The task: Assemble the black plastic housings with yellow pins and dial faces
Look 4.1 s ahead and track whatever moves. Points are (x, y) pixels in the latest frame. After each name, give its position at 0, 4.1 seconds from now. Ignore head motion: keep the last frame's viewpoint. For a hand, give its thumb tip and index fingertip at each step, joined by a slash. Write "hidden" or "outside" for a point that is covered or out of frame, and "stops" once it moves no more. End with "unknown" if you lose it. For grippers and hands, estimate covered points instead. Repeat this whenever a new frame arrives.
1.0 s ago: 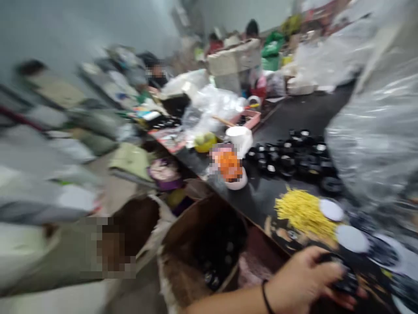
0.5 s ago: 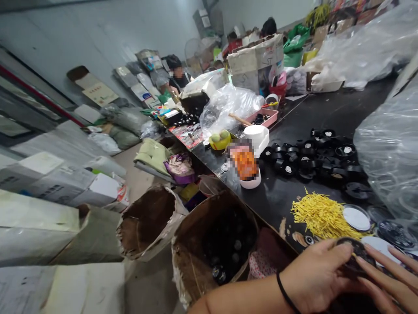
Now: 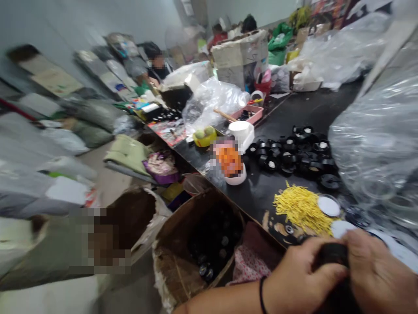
left hand: (348, 269)/(343, 242) (296, 219)/(306, 217)
right hand: (344, 237)/(337, 252) (353, 247)/(351, 233)

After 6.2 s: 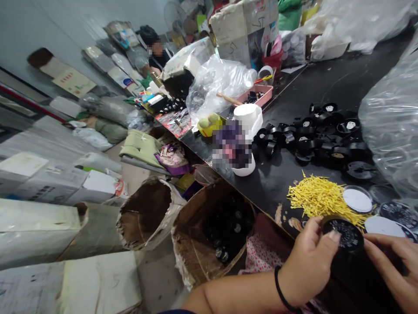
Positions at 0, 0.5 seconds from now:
black printed dial face: (344, 235) (350, 241)

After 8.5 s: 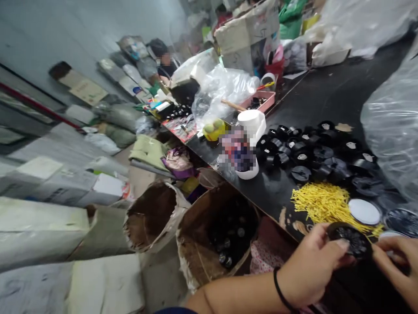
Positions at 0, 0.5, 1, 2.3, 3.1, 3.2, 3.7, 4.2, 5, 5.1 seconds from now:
black round plastic housing: (349, 242) (355, 245) (359, 243) (377, 263) (393, 268) (391, 266) (401, 267) (312, 252) (344, 242) (328, 262)
black dial face with white back: (351, 240) (356, 242) (359, 240) hidden (396, 268) (393, 266) (404, 269) hidden hidden hidden
black dial face with white back: hidden hidden hidden hidden (415, 247) (415, 247) (415, 247) (415, 247) (415, 247) (403, 251)
small yellow pin: hidden hidden (364, 252) hidden (394, 264) (392, 264) (401, 267) hidden hidden hidden
clear round plastic cover: hidden hidden hidden hidden outside outside (410, 268) hidden hidden hidden
left hand: (359, 243)/(350, 231) (361, 242)/(356, 232) (363, 249)/(359, 230) (384, 273)/(382, 249) (379, 257)/(389, 251) (373, 251)/(391, 252) (407, 271)/(409, 252) (315, 262)/(315, 243) (335, 248)/(342, 230) (323, 250)/(338, 248)

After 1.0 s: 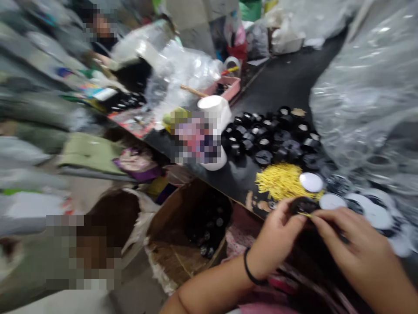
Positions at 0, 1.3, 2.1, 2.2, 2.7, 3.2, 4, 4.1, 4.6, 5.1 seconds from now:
black round plastic housing: (304, 208) (315, 221) (326, 222) (325, 221) (330, 220) (272, 225) (294, 210) (282, 230) (275, 217) (303, 215)
black dial face with white back: (304, 206) hidden (328, 222) (326, 220) (332, 220) hidden hidden hidden hidden hidden
black dial face with white back: hidden hidden (340, 203) (340, 203) (340, 203) (340, 203) (340, 203) (332, 207) (299, 229) (309, 219)
small yellow pin: (307, 215) hidden (326, 219) (326, 219) (330, 220) hidden hidden hidden hidden hidden
clear round plastic cover: hidden hidden (359, 174) (366, 173) (335, 219) hidden hidden hidden hidden hidden
left hand: (306, 213)/(305, 198) (319, 228)/(319, 209) (317, 216)/(324, 210) (313, 212)/(326, 210) (333, 222)/(336, 207) (273, 233)/(274, 216) (286, 217)/(292, 201) (277, 222)/(290, 217) (264, 206)/(277, 205) (297, 212)/(305, 204)
right hand: (317, 222)/(313, 225) (319, 238)/(316, 226) (372, 175)/(362, 168) (379, 177)/(371, 169) (348, 219)/(338, 211) (314, 207)/(306, 214) (294, 223)/(294, 196) (292, 238)/(287, 211) (305, 239)/(296, 229) (321, 215)/(317, 212)

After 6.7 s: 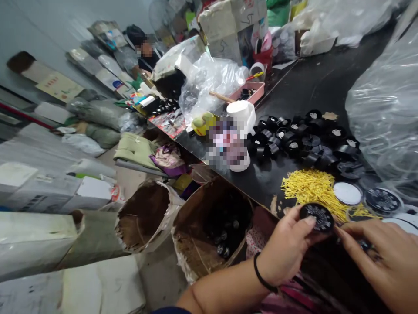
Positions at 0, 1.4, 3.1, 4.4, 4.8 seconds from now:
black round plastic housing: (317, 220) (336, 234) (346, 249) hidden hidden
black round plastic housing: hidden hidden hidden (313, 230) (321, 236)
left hand: (313, 213)/(314, 205) (335, 233)/(343, 222) (374, 262)/(360, 230) (313, 237)/(310, 217) (312, 228)/(321, 224)

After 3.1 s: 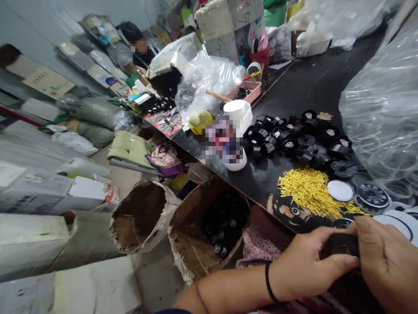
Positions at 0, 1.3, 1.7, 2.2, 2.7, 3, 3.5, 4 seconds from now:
black round plastic housing: hidden (311, 230) (318, 236) (331, 230) (323, 216) (339, 227) (333, 244) (309, 211)
black printed dial face: hidden (353, 227) (351, 229) (358, 230) (368, 232) (351, 231) (328, 218) (310, 208)
left hand: (369, 261)/(356, 230) (310, 237)/(307, 218) (310, 228)/(318, 224) (315, 215)/(330, 216) (316, 212)/(325, 206) (341, 230)/(344, 212) (331, 252)/(343, 233) (312, 211)/(313, 204)
right hand: (353, 226)/(348, 237) (325, 235)/(317, 229) (345, 233)/(349, 218) unknown

